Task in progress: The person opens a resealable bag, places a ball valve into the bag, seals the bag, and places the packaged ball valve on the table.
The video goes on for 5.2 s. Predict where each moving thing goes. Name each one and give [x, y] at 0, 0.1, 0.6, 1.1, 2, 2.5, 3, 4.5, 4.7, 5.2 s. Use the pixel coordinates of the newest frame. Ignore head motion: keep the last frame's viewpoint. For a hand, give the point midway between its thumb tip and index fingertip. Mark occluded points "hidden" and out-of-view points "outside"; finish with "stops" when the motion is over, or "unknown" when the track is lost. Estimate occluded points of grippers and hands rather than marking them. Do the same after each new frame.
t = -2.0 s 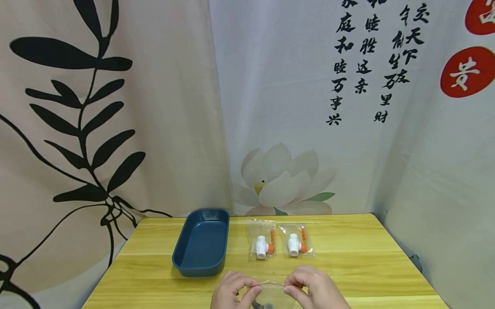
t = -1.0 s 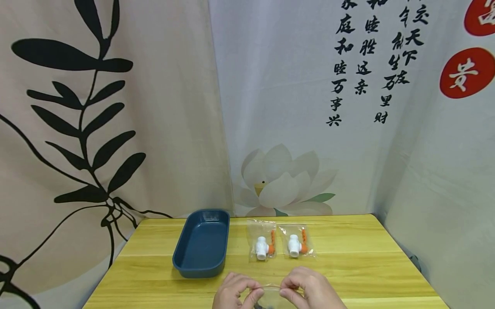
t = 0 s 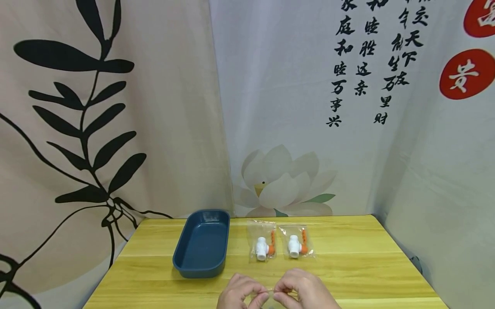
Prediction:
clear resealable bag with blue-handled metal ball valve: [271, 304] [271, 304] [273, 305] [272, 303] [273, 301] [274, 301] [269, 299] [307, 260] [320, 246] [327, 232]
left hand: [264, 293] [265, 292] [268, 294] [264, 292] [256, 290] [255, 288] [252, 285] [227, 282] [229, 289] [230, 298]
right hand: [269, 295] [269, 295] [269, 298] [273, 296] [283, 293] [279, 296] outside [313, 260] [324, 247] [330, 231]

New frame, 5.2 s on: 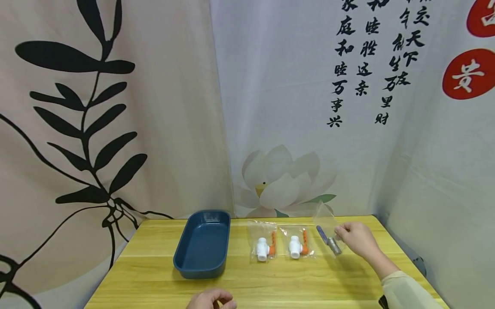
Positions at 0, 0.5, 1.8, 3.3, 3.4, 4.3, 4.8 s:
clear resealable bag with blue-handled metal ball valve: [328, 233] [321, 230] [318, 233] [331, 238] stops
right hand: [331, 232] [323, 231] [319, 232] [354, 245] [354, 245] [364, 250] [363, 250]

